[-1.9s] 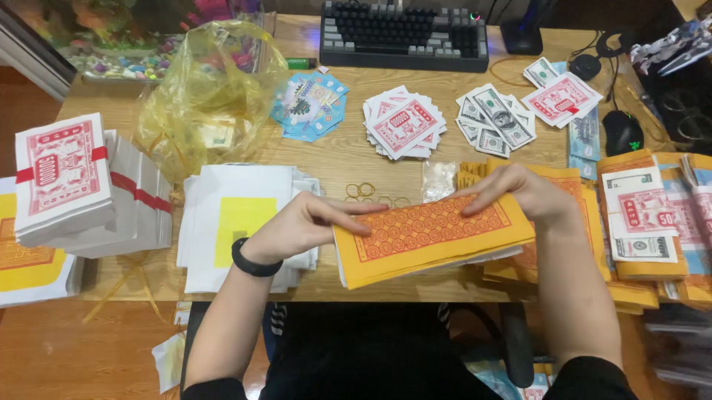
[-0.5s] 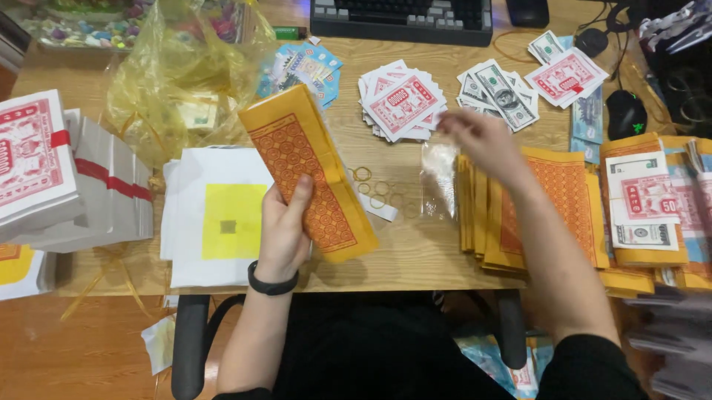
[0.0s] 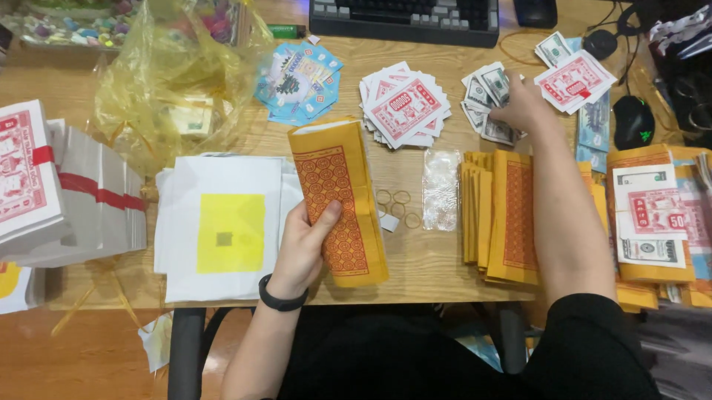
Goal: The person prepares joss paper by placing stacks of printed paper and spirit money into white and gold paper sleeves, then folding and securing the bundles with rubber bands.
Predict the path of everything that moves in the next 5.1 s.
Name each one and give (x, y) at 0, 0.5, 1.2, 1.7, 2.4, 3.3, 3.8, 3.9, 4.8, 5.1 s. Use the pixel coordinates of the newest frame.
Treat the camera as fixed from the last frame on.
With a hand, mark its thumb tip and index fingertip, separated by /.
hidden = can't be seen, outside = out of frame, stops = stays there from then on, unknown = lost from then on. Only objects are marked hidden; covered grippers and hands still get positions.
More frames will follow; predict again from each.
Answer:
folded orange joss paper bundle: (339, 202) (358, 214) (387, 231) (340, 218) (352, 234) (306, 184) (352, 199) (353, 203) (340, 199) (336, 202)
imitation hundred-dollar bills: (497, 91) (510, 63) (380, 265) (311, 235) (313, 229) (260, 201) (333, 224) (334, 228) (320, 204) (316, 207)
blue spirit money notes: (298, 80) (298, 80) (298, 80) (298, 80) (283, 83) (326, 105) (375, 174) (371, 175) (362, 169) (358, 169)
left hand: (336, 204)/(343, 195) (354, 205)/(362, 195) (388, 220)/(392, 211) (329, 203)/(336, 196) (342, 225)/(351, 212) (301, 189)/(292, 167) (344, 197)/(340, 168) (344, 204)/(342, 175) (329, 195)/(330, 173) (325, 194)/(326, 174)
right hand: (489, 113)/(507, 71) (526, 66)/(527, 72) (402, 257)/(383, 258) (378, 231)/(327, 217) (314, 88)/(273, 77) (326, 112)/(327, 106) (377, 185)/(384, 211) (379, 195)/(381, 216) (415, 120)/(401, 96) (415, 98)/(408, 84)

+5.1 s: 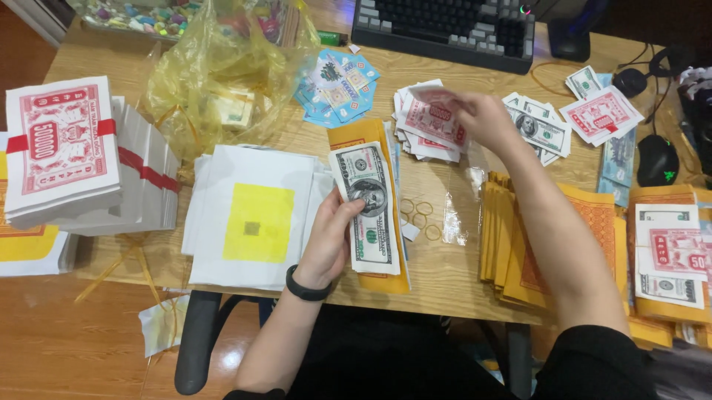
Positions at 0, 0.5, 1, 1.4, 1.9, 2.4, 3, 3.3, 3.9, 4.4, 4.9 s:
folded orange joss paper bundle: (368, 207) (377, 196) (390, 205) (367, 187) (425, 211) (355, 190) (368, 215) (385, 229) (406, 248) (401, 251) (406, 258)
imitation hundred-dollar bills: (367, 207) (379, 195) (389, 203) (371, 189) (424, 219) (359, 208) (369, 227) (385, 238) (402, 248) (396, 251) (403, 264)
red and white spirit money notes: (436, 117) (458, 154) (409, 196) (412, 167) (426, 232) (375, 210) (381, 236) (395, 245) (413, 251) (405, 253) (413, 271)
yellow rubber band: hidden hidden hidden hidden hidden hidden (426, 211) (421, 221) (433, 228) (428, 226) (440, 250)
left hand: (359, 198)/(361, 179) (367, 190)/(357, 167) (382, 203)/(372, 175) (365, 182)/(342, 156) (413, 222)/(410, 196) (343, 203)/(339, 172) (352, 216)/(357, 187) (370, 221)/(381, 195) (393, 228)/(408, 219) (389, 228)/(401, 219) (393, 243)/(403, 216)
right hand: (450, 116)/(444, 103) (461, 162)/(457, 159) (428, 212)/(402, 194) (408, 256)/(396, 212) (433, 220)/(446, 196) (456, 180)/(449, 170) (429, 221)/(431, 222) (423, 225)/(425, 221) (424, 237)/(421, 221) (429, 235)/(426, 221) (455, 262)/(440, 267)

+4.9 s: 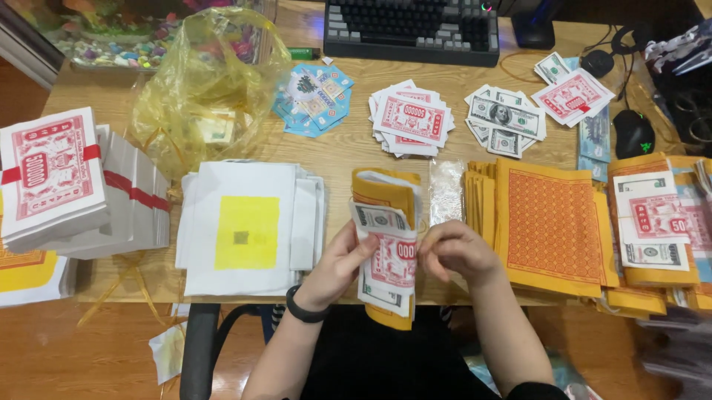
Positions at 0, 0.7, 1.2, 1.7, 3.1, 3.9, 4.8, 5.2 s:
folded orange joss paper bundle: (386, 249) (432, 220) (396, 195) (436, 218) (400, 224) outside outside hidden
imitation hundred-dollar bills: (384, 256) (424, 234) hidden hidden (406, 234) hidden hidden hidden
red and white spirit money notes: (394, 261) (424, 243) hidden hidden (416, 240) outside outside hidden
yellow rubber band: (419, 239) (388, 227) hidden hidden hidden hidden hidden hidden
left hand: (371, 236)/(380, 210) (388, 237)/(366, 221) (420, 237)/(413, 234) (328, 212)/(341, 193) (384, 199)/(385, 186) (416, 208)/(430, 198) (458, 261)/(475, 247) (262, 209)/(268, 198)
right hand: (436, 249)/(420, 255) (430, 229)/(462, 177) (404, 216)/(442, 164) (429, 231)/(500, 171) (435, 243)/(411, 228) outside (592, 219)/(597, 225) (578, 218)/(591, 228)

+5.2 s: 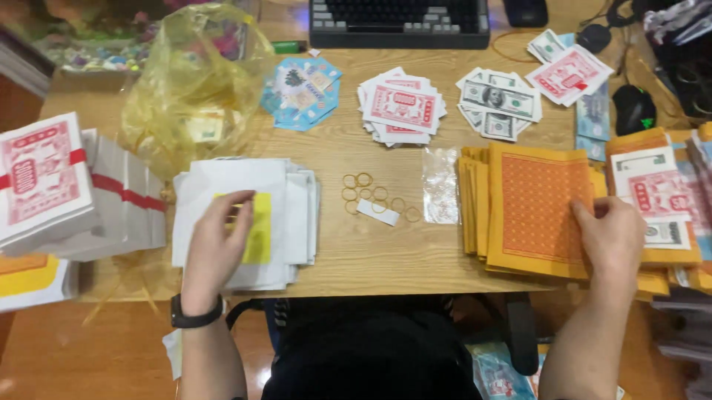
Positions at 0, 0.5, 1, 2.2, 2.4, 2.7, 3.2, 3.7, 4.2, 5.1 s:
orange patterned joss paper sheets: (540, 209) (552, 206) (558, 204) (409, 182) (411, 180) (410, 184) (416, 180) (426, 216) (427, 189) (432, 280)
white joss paper with yellow square: (236, 224) (236, 224) (236, 223) (407, 191) (411, 188) (411, 191) (416, 192) (420, 237) (425, 201) (454, 288)
left hand: (249, 206)/(255, 195) (284, 224)/(244, 188) (258, 219)/(247, 222) (350, 190)/(351, 191) (350, 189)/(350, 191) (352, 192)/(350, 194) (369, 205)/(369, 181) (358, 234)/(374, 204) (351, 221)/(337, 231) (423, 271)/(442, 263)
right hand: (575, 201)/(590, 211) (599, 192)/(611, 200) (610, 194)/(604, 195) (453, 194)/(466, 153) (457, 195)/(468, 155) (449, 199)/(469, 158) (471, 210)/(480, 163) (501, 201)/(434, 202) (485, 200)/(474, 176) (469, 189)/(441, 179)

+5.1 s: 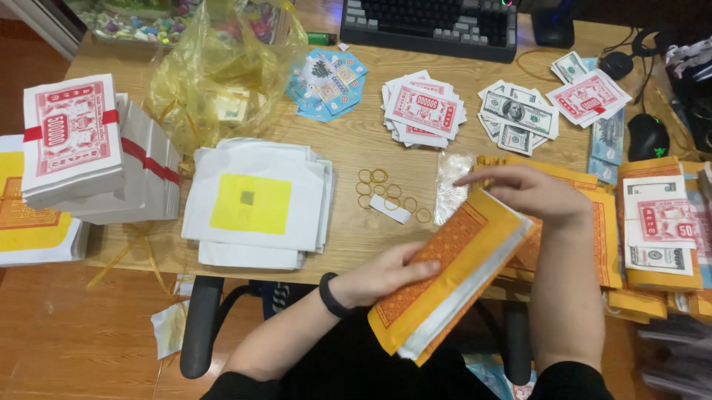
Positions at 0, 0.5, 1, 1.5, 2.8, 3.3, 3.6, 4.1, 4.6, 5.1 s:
orange patterned joss paper sheets: (447, 276) (400, 209) (381, 212) (392, 214) (415, 209) (384, 204) (343, 193) (327, 190) (308, 171) (313, 177)
white joss paper with yellow square: (465, 287) (422, 223) (408, 215) (414, 217) hidden hidden hidden hidden hidden (325, 179)
imitation hundred-dollar bills: (517, 112) (517, 112) (517, 112) (509, 103) (411, 214) (383, 198) (342, 193) (322, 187) (299, 180) (306, 193)
blue spirit money notes: (327, 82) (327, 82) (327, 82) (327, 82) (327, 82) (327, 82) (327, 82) (312, 78) (310, 84) (315, 146)
left hand: (437, 267)/(454, 261) (403, 208)/(400, 195) (382, 210)/(391, 202) (391, 206)/(400, 205) (405, 194)/(411, 196) (377, 190)/(386, 192) (331, 188)/(340, 177) (312, 183)/(325, 175) (294, 180)/(293, 166) (307, 181)/(305, 159)
right hand: (489, 192)/(461, 181) (406, 184)/(423, 150) (520, 96)/(514, 87) (513, 127)/(507, 94) (416, 221)/(400, 221) (409, 229)/(375, 206) (339, 82)/(330, 85) (324, 92)/(318, 66) (331, 93)/(327, 105) (350, 178)/(324, 170)

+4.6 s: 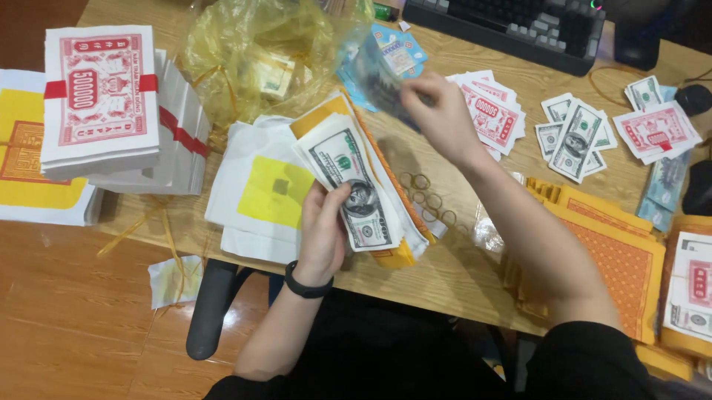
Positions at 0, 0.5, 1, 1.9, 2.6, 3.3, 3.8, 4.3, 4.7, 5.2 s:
orange patterned joss paper sheets: (362, 178) (373, 192) (371, 185) (413, 214) (399, 184) (436, 204) (357, 201) (379, 215) (420, 239) (417, 300)
white joss paper with yellow square: hidden (386, 197) (385, 188) hidden hidden (446, 155) (407, 147) (367, 138) (422, 187) (401, 273)
imitation hundred-dollar bills: (350, 187) (360, 207) (361, 199) (414, 216) (397, 197) (428, 228) (353, 212) (374, 225) (416, 253) hidden
blue spirit money notes: (380, 78) (384, 159) (382, 150) hidden hidden hidden hidden hidden hidden hidden
red and white spirit money notes: (489, 116) (489, 116) (478, 111) (439, 209) (419, 188) (435, 227) (369, 219) (386, 231) (428, 261) (427, 337)
yellow rubber band: hidden hidden hidden hidden hidden hidden (439, 185) (444, 172) (456, 219) (441, 285)
left hand: (345, 186)/(344, 168) (365, 195)/(364, 167) (362, 191)/(361, 168) (404, 211)/(394, 194) (394, 194)/(379, 173) (422, 220)/(413, 177) (346, 203)/(345, 169) (371, 213)/(374, 185) (416, 239)/(421, 227) (414, 302)/(420, 291)
right hand: (403, 93)/(395, 105) (416, 202)/(389, 189) (480, 152)/(479, 102) (456, 233)/(425, 203) (448, 252)/(440, 211) (445, 223)/(456, 204) (437, 186)/(437, 178) (447, 168)/(446, 166) (453, 228)/(451, 216) (458, 290)/(451, 291)

